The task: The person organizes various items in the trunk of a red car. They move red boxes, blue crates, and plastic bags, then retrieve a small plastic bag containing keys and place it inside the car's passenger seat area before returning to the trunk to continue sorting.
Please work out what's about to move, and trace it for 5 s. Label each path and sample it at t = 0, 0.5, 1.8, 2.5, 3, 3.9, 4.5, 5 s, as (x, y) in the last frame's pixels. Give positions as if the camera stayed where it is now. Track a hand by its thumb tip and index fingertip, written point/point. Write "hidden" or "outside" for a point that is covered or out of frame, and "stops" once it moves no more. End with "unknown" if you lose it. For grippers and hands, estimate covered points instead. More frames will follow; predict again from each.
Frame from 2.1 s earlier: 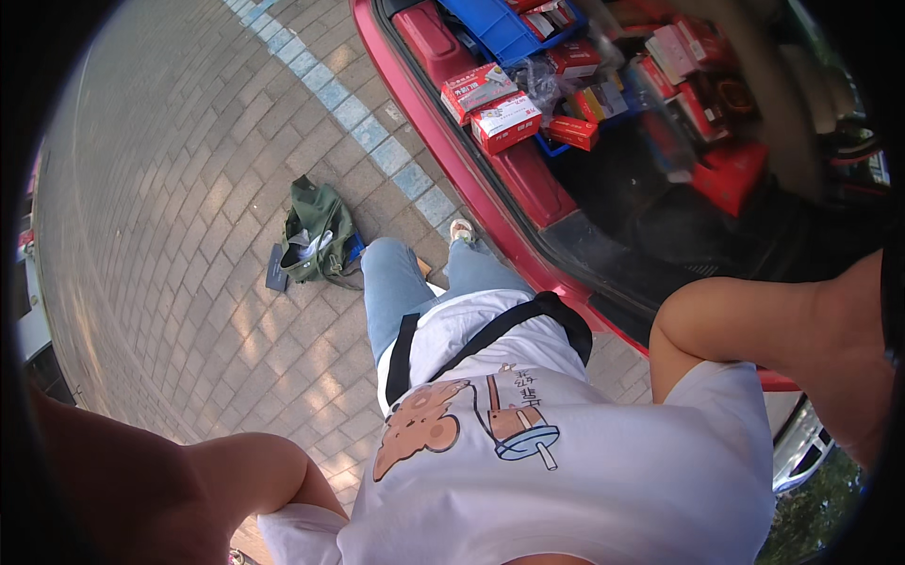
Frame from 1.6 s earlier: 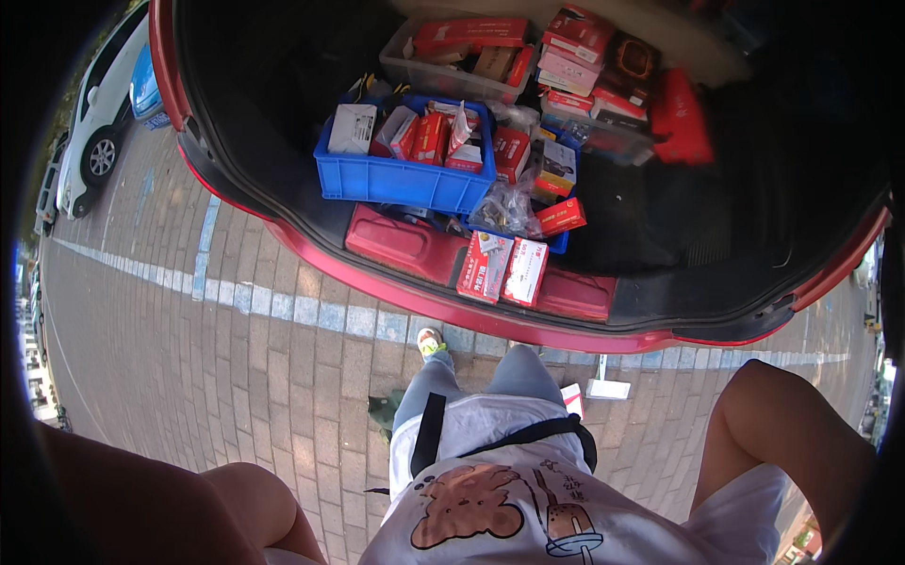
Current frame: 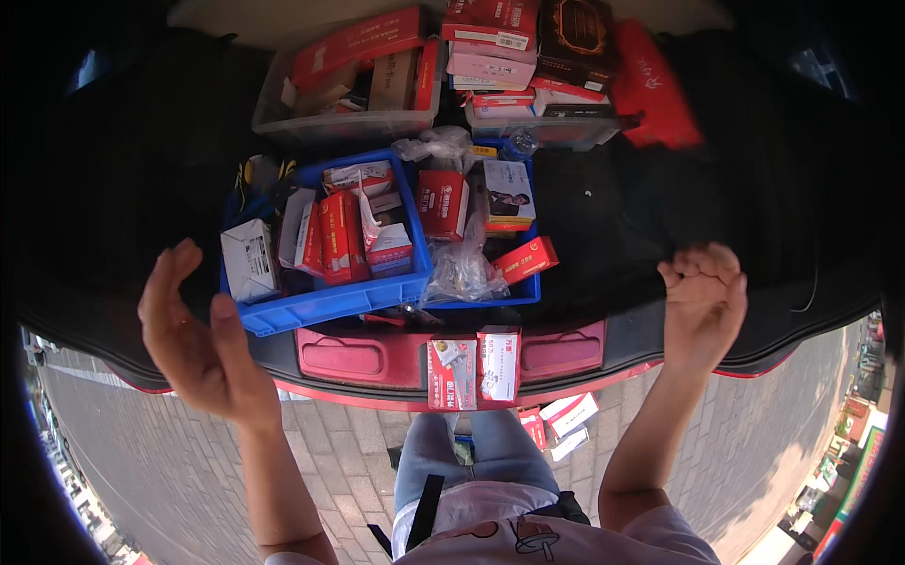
knotted translucent plastic bag: (438, 145) (438, 145) (467, 131) (426, 203) (435, 245) (449, 265) (456, 278) (445, 307)
clear water bottle with green cap: (520, 144) (520, 144) (520, 144) (520, 144) (520, 144) (576, 166) (544, 201) (527, 193)
narrow red box: (525, 261) (525, 261) (525, 261) (525, 261) (525, 261) (525, 261) (525, 261) (536, 246)
left hand: (217, 302)/(187, 268) (377, 206)/(349, 184) (363, 223)/(330, 202) (366, 219)/(351, 197) (440, 212)/(443, 190) (467, 251)/(472, 219) (483, 271)/(480, 247) (467, 303)/(464, 274)
right hand: (789, 330)/(769, 289) (489, 125)/(521, 116) (451, 128)/(459, 122) (419, 220)/(417, 195) (459, 167)/(460, 135) (604, 152)/(608, 164) (566, 207)/(559, 216) (554, 233)/(569, 224)

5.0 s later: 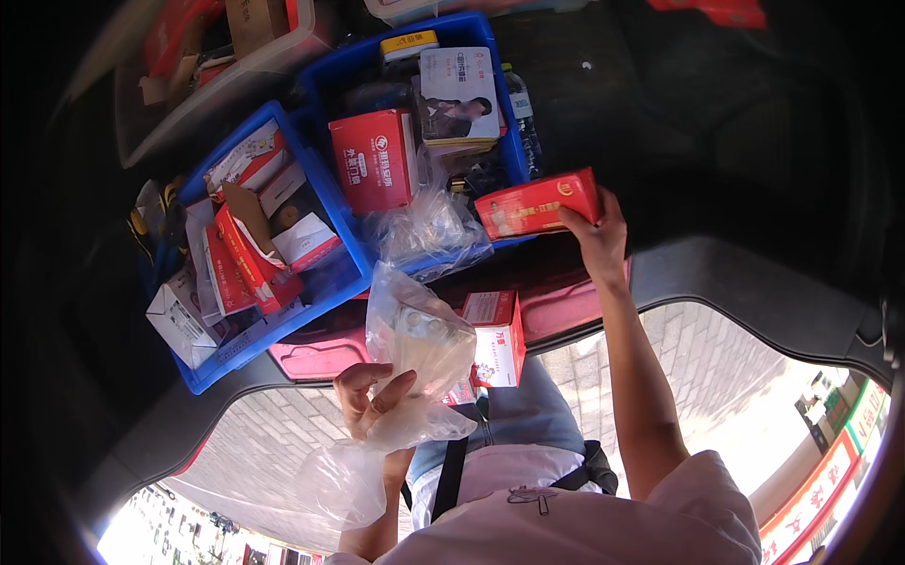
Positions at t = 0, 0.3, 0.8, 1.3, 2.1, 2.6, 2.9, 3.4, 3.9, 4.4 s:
knotted translucent plastic bag: (407, 384) (405, 391) (415, 381) (387, 378) (395, 374) (359, 380) (371, 373) (406, 328) (438, 268) (409, 320)
narrow red box: (537, 205) (611, 166) (566, 136) stops
stack of flat tins with a man's portrait: (458, 96) (458, 96) (458, 96) (454, 98) (430, 91) (411, 106) (450, 116) (595, 42) (556, 42) (493, 30)
wide red box with white logo: (373, 161) (373, 161) (373, 161) (373, 161) (373, 161) (373, 161) (373, 161) (373, 161) (373, 161) (359, 173)
left hand: (431, 399)/(416, 376) (432, 404)/(419, 385) (440, 399)/(426, 385) (410, 397)/(394, 387) (410, 403)/(405, 387) (390, 401)/(383, 381) (392, 391)/(384, 374) (427, 357)/(419, 342) (466, 315)/(455, 282) (445, 373)/(424, 338)
right hand: (564, 208)/(587, 183) (642, 159)/(648, 146) (486, 142)/(496, 151) (463, 114)/(464, 114) (473, 97)/(472, 115) (417, 105)/(452, 109) (476, 123)/(467, 132) (620, 54)/(607, 59) (574, 52)/(580, 51) (351, 159)/(374, 111)

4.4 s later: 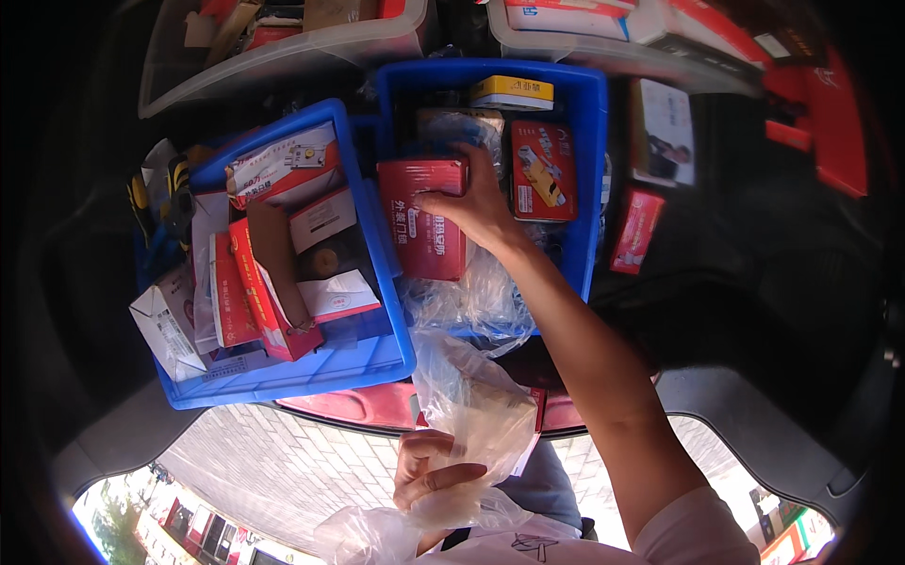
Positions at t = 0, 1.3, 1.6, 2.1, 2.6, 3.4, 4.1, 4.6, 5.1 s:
knotted translucent plastic bag: (464, 435) (446, 450) (444, 450) (458, 459) (446, 487) (368, 544) (389, 537) (455, 528) (461, 514)
wide red box with white logo: (423, 218) (666, 160) stops
blue plastic package: hidden (443, 180) (452, 214) (713, 151) stops
large clear plastic bag: (471, 297) (471, 297) (471, 297) (471, 297) (470, 222) (471, 276) (675, 444) (659, 419) (583, 392)
left hand: (491, 495)/(483, 466) (469, 498)/(461, 475) (463, 511)/(454, 485) (485, 501)/(479, 483) (473, 529)/(469, 512) (394, 559)/(381, 556) outside/(422, 533) outside/(521, 497) (513, 550)/(491, 481)
right hand: (422, 203)/(460, 147) (442, 191)/(471, 172) (454, 234)/(492, 204) (731, 155)/(744, 146) (472, 325)/(455, 321) (491, 390)/(509, 409) unknown

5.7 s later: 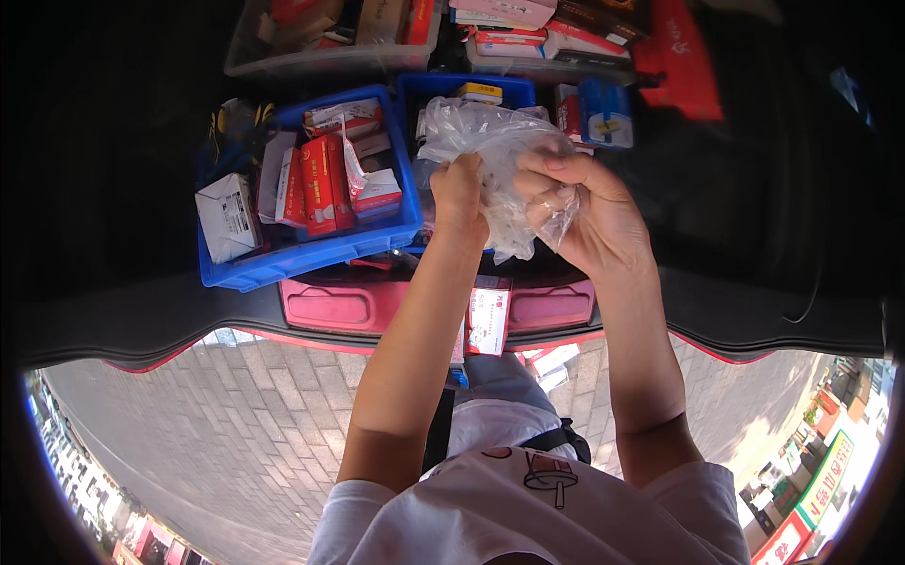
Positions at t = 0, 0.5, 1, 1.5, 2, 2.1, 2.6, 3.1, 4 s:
knotted translucent plastic bag: (488, 177) (426, 219) (383, 196) (368, 348) (378, 355) (371, 351) (367, 353) (388, 386) (372, 391)
large clear plastic bag: (534, 177) (477, 177) (502, 191) (490, 284) (462, 301) (459, 297) (470, 288) (472, 318) (463, 294)
small parts bag with blue label: hidden (486, 201) (486, 201) (486, 201) (486, 201) (486, 201) (495, 205) (521, 410) (421, 240)
left hand: (475, 144)/(488, 139) (412, 158)/(417, 170) (401, 202)/(391, 197) (390, 404)/(384, 344) (376, 449)/(371, 385) (375, 448)/(368, 382) (380, 411)/(366, 354) (412, 421)/(405, 398) (362, 442)/(356, 395)
right hand: (548, 163)/(557, 155) (492, 238)/(518, 196) (580, 150)/(566, 171) (576, 331)/(580, 317) (491, 215)/(493, 180) (489, 220)/(493, 188) (495, 215)/(503, 193) (511, 426)/(479, 362) (524, 309)/(523, 311)

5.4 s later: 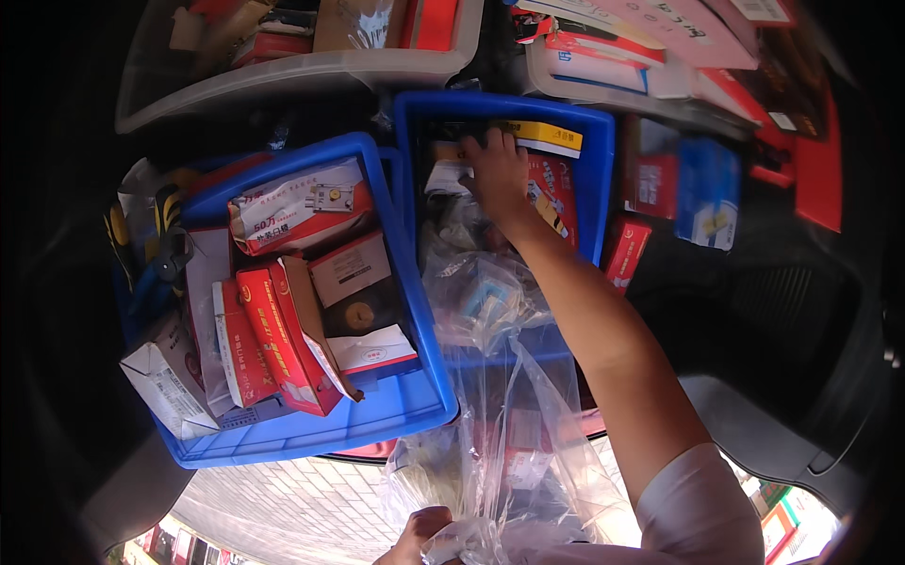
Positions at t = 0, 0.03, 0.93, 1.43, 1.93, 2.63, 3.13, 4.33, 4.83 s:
knotted translucent plastic bag: (431, 487) (429, 486) (429, 481) (425, 486) (420, 495) (421, 492) (420, 491) (476, 528) (705, 490)
large clear plastic bag: (502, 388) (503, 387) (518, 381) (516, 382) (512, 400) (512, 396) (512, 397) (567, 498) (557, 465)
small parts bag with blue label: (488, 297) (489, 295) (506, 300) (503, 305) (494, 312) (486, 315) (495, 309) (494, 301) (494, 301)
white and yellow tin: (452, 169) (451, 169) (570, 220) stops
white and yellow tin: (546, 137) (546, 137) (542, 139) (563, 204) (564, 165) stops
small clear bag of metal parts: (460, 223) (460, 223) (460, 223) (460, 223) (460, 223) (506, 243) (465, 166) stops
left hand: (459, 554)/(445, 516) (457, 552)/(446, 512) (459, 543)/(450, 503) (457, 554)/(453, 527) outside/(447, 561) outside/(442, 561) outside/(440, 550) outside unknown
right hand: (471, 179)/(472, 145) (474, 178)/(473, 144) (564, 156)/(559, 123) (596, 255)/(616, 228) (529, 220)/(517, 201) (529, 262)/(529, 258) (483, 165)/(485, 150) (572, 539)/(548, 513) (588, 536)/(567, 539)

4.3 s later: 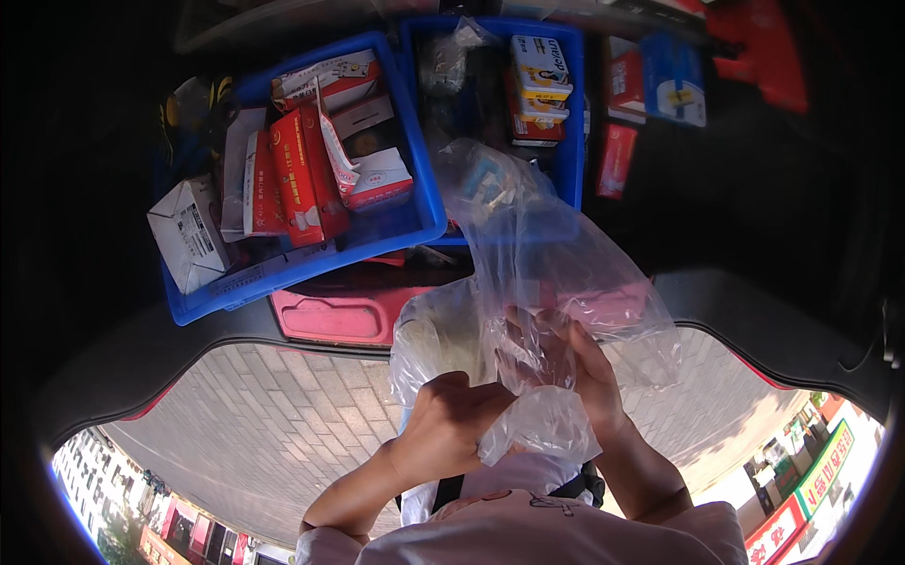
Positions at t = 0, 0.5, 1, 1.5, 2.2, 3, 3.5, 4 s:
knotted translucent plastic bag: (467, 367) (541, 20) (485, 52) (492, 87) stops
large clear plastic bag: (552, 268) (547, 274) (555, 236) (593, 251) (505, 311) (498, 276) (499, 276) (569, 284)
small parts bag with blue label: (488, 184) (488, 184) (488, 184) (487, 224) (485, 287) (480, 265) (481, 257) (539, 244)
plastic bag with silver lock parts: hidden hidden hidden hidden (467, 175) (592, 163) (593, 177) (691, 240)
left hand: (510, 439)/(516, 401) outside (497, 24)/(475, 25) (521, 215)/(583, 163) (554, 469)/(558, 449) (551, 406)/(547, 390) (554, 402)/(552, 386) (667, 404)/(652, 376)
right hand: (568, 330)/(537, 303) (596, 374)/(572, 384) (608, 350)/(598, 367) (679, 359)/(656, 369) (486, 205)/(483, 175) (599, 152)/(564, 148) (609, 157)/(561, 153) (750, 252)/(691, 200)

